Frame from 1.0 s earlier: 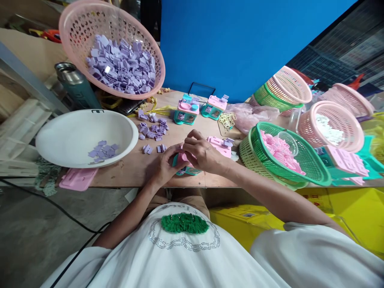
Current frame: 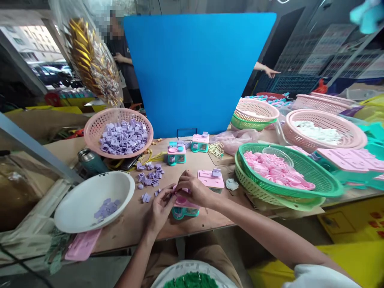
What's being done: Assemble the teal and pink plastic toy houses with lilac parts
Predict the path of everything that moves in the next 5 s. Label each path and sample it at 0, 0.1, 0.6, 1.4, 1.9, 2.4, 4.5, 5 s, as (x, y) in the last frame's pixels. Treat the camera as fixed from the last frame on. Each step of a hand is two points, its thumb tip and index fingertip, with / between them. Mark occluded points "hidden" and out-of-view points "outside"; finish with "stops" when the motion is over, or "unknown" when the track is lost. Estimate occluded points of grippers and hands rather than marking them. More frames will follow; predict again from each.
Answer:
left hand: (176, 196)/(175, 192) (176, 195)/(176, 193) (180, 204)/(176, 192) (180, 205)/(174, 189) (177, 198)/(176, 189) (168, 196)/(166, 187) (159, 201)/(157, 198) (159, 201)/(158, 197)
right hand: (177, 193)/(175, 196) (177, 192)/(175, 195) (176, 194)/(175, 194) (189, 181)/(186, 182) (197, 207)/(192, 199) (213, 197)/(205, 188) unknown

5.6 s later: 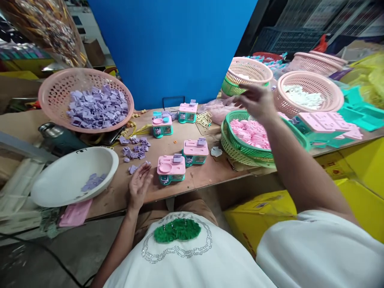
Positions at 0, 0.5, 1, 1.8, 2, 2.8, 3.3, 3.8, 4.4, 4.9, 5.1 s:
teal and pink toy house: (172, 169) (171, 168) (170, 167) (169, 169) (170, 163) (166, 149) stops
teal and pink toy house: (196, 152) (196, 152) (196, 152) (197, 148) (198, 143) (198, 142) (191, 164) (182, 169) stops
small pink toy pan: (164, 168) (164, 168) (164, 168) (163, 168) (163, 163) (161, 147) stops
left hand: (152, 175)/(147, 163) (172, 179)/(156, 156) (174, 177)/(157, 155) (171, 175)/(157, 156) (171, 170)/(156, 151) (168, 155)/(154, 140) (169, 156)/(155, 140) (155, 145)/(149, 135) (154, 165)/(153, 160) (149, 170)/(146, 165) (150, 168)/(148, 163)
right hand: (234, 99)/(236, 88) (179, 140)/(176, 139) (162, 143)/(160, 138) (198, 155)/(201, 132) (199, 148)/(202, 128) (195, 146)/(201, 127) (192, 171)/(195, 146) (190, 165)/(197, 141) (219, 149)/(217, 137) (254, 121)/(249, 121) (236, 129)/(236, 131)

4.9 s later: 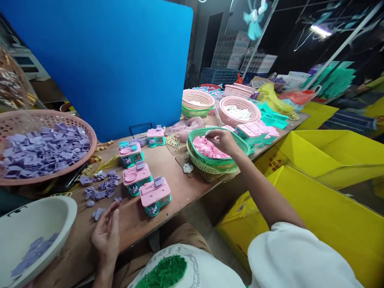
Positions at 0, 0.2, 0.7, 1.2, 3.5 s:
small pink toy pan: hidden hidden (176, 156) (142, 198) (150, 196)
left hand: (118, 210)/(115, 205) (118, 207)/(116, 202) (132, 206)/(131, 198) (143, 202)/(145, 195) (149, 203)/(154, 192)
right hand: (206, 139)/(203, 140) (198, 147)/(198, 148) (179, 160)/(181, 163) (156, 201)/(142, 205) unknown

